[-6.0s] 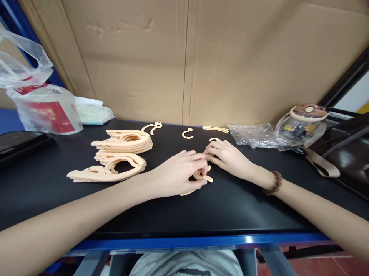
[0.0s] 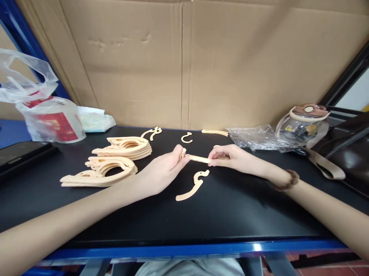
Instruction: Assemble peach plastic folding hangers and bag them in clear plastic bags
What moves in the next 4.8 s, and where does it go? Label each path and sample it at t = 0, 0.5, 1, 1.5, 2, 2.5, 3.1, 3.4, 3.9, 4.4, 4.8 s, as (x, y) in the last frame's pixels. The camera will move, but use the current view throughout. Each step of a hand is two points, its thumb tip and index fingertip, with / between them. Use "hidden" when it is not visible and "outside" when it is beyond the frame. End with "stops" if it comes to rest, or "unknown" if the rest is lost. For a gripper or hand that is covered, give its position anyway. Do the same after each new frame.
peach folding hanger: (209, 161) (212, 163) (210, 166) (208, 171) (210, 165) (209, 165) (210, 164) (205, 163) (199, 164) (189, 168) (185, 172)
peach notched hanger end piece: (183, 153) (182, 161) (182, 166) (185, 172) (192, 166) (199, 159) (194, 164) hidden hidden hidden hidden
peach notched hanger end piece: (194, 188) (194, 188) (194, 188) (194, 188) (194, 188) (194, 188) (194, 188) (194, 188) (194, 188) (194, 188) (238, 182)
left hand: (189, 155)/(180, 163) (196, 163)/(178, 171) (192, 167)/(179, 176) (192, 175)/(173, 183) (185, 163)/(190, 165) (194, 175)/(199, 164) (189, 172)/(198, 166) (179, 165)/(187, 163) (171, 158)/(184, 156) (182, 160)/(182, 160) (174, 159)/(179, 156)
right hand: (211, 164)/(210, 165) (213, 168)/(211, 165) (210, 168)/(209, 168) (212, 173)/(211, 174) (212, 169)/(213, 169) (206, 171)/(211, 167) (203, 173)/(212, 164) (209, 164)/(209, 157) (206, 166)/(204, 164) (201, 180)/(194, 175) (212, 182)/(215, 182)

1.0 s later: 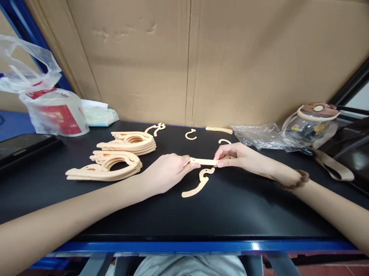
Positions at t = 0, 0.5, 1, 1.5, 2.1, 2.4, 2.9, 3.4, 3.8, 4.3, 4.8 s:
peach folding hanger: (216, 163) (214, 167) (216, 162) (215, 162) (216, 161) (210, 159) (203, 161) (194, 164) (190, 168) (175, 196) (172, 164)
peach notched hanger end piece: (187, 163) (189, 168) (197, 162) (205, 156) (199, 161) hidden hidden hidden hidden hidden (176, 154)
peach notched hanger end piece: (199, 185) (199, 185) (199, 185) (199, 185) (199, 185) (199, 185) (199, 185) (199, 185) (244, 180) (229, 164) (232, 160)
left hand: (198, 163)/(184, 172) (197, 171)/(178, 179) (191, 159)/(195, 162) (200, 172)/(204, 161) (194, 168)/(203, 163) (184, 161)/(192, 159) (175, 154)/(188, 152) (187, 156)/(186, 156) (178, 155)/(184, 152) (176, 161)/(191, 154) (215, 182)/(213, 182)
right hand: (216, 165)/(215, 165) (218, 170)/(217, 171) (218, 166)/(219, 166) (212, 168)/(217, 164) (208, 170)/(218, 161) (214, 161)/(214, 154) (211, 163)/(209, 161) (207, 176)/(199, 171) (218, 179)/(221, 179) (226, 167)/(232, 166) (228, 167)/(226, 166)

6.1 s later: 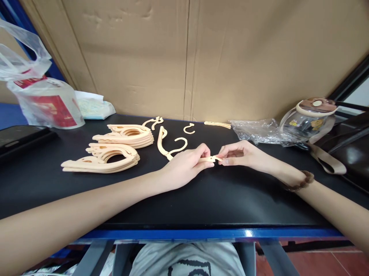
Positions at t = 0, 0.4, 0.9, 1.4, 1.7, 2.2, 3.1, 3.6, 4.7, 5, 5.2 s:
peach folding hanger: (172, 156) (171, 157) (173, 157) (203, 160) (205, 159) (204, 157) (210, 163) (207, 164) (204, 166) (204, 164) (208, 164)
peach notched hanger end piece: (163, 134) (160, 136) (163, 138) (165, 142) (170, 142) hidden hidden hidden hidden hidden hidden
peach notched hanger end piece: (224, 159) (224, 160) (226, 160) (214, 151) (217, 153) (231, 155) (213, 144) (206, 147) hidden hidden hidden
left hand: (214, 163)/(206, 163) (214, 163)/(206, 163) (215, 164)/(213, 162) (205, 166)/(208, 164) (199, 159)/(205, 155) (202, 158)/(197, 153) (210, 170)/(202, 157) (205, 176)/(209, 158) (211, 177)/(210, 158) (214, 179)/(212, 155) (210, 163)/(210, 153)
right hand: (222, 164)/(218, 164) (221, 167)/(216, 165) (220, 168)/(218, 167) (228, 157)/(226, 163) (231, 153)/(230, 167) (225, 160)/(219, 162) (225, 154)/(213, 151) (218, 168)/(214, 165) (213, 169)/(203, 165) stops

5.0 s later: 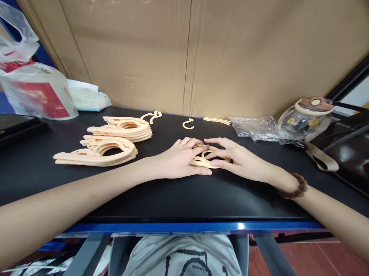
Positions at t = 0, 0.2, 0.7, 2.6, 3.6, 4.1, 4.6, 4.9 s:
peach folding hanger: (203, 159) (206, 160) (206, 161) (97, 148) (98, 149) stops
peach curved hanger arm: (217, 120) (217, 120) (217, 120) (217, 120) (217, 120) (217, 120) (212, 120) (206, 124)
peach curved hanger arm: (217, 119) (217, 119) (217, 119) (217, 119) (217, 119) (217, 119) (213, 119) (207, 121)
left hand: (213, 174)/(211, 151) (209, 158)/(209, 148) (210, 169)/(207, 151) (90, 159)/(97, 136) (109, 161)/(121, 151) (163, 116)/(160, 115) unknown
right hand: (213, 165)/(203, 161) (215, 164)/(202, 160) (215, 164)/(202, 158) (218, 157)/(210, 136) (215, 159)/(207, 147) (218, 124)/(221, 122) (218, 123)/(219, 125) (214, 126)/(214, 129)

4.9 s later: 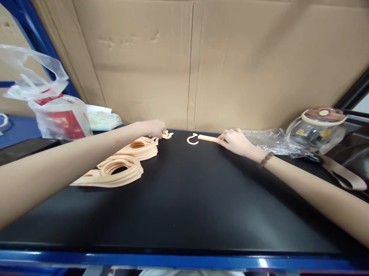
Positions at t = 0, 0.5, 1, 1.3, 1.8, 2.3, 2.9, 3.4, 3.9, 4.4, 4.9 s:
pair of peach hanger end pieces: (163, 136) (176, 150) (195, 167) (195, 167) (195, 167) (195, 167) (201, 168) (190, 179) stops
peach curved hanger arm: (210, 140) (215, 146) (215, 151) (216, 152) (215, 156) (219, 163) (219, 163) (219, 163) (215, 162) (210, 164) (216, 163)
peach curved hanger arm: (212, 137) (217, 144) (220, 149) (221, 151) (221, 155) (226, 162) stops
peach hanger hook: (192, 140) (192, 140) (192, 140) (193, 138) (196, 139) (200, 140) (220, 143) (223, 144) (222, 143) (225, 141) (228, 139)
left hand: (159, 139)/(163, 138) (172, 152)/(177, 153) (185, 145)/(191, 141) (182, 148)/(189, 147) (187, 149)/(190, 150) (203, 139)/(201, 146) (208, 170)/(205, 166) (199, 156)/(199, 161) (195, 153)/(199, 157) (194, 142)/(198, 150) (196, 143)/(199, 153)
right hand: (219, 139)/(220, 142) (224, 149)/(227, 152) (224, 153)/(227, 155) (223, 155)/(227, 152) (221, 163)/(219, 158) (216, 162)/(212, 149) (222, 148)/(224, 155) (222, 149)/(222, 149) (221, 149)/(221, 150) (223, 145)/(224, 147) (225, 143)/(228, 147)

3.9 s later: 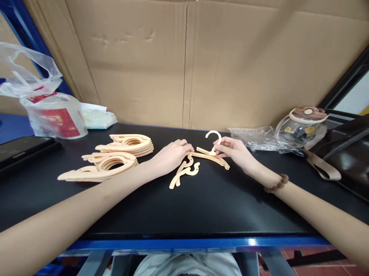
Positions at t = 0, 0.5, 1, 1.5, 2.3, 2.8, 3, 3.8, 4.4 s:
peach curved hanger arm: (208, 157) (202, 159) (207, 157) (210, 159) (216, 172) (193, 165) (182, 159) stops
left hand: (189, 150)/(193, 154) (188, 140)/(192, 147) (190, 141)/(193, 150) (198, 142)/(197, 155) (227, 178)/(215, 170) (208, 172)/(210, 171) (199, 167)/(198, 166) (211, 165)/(200, 165) (210, 162)/(200, 162)

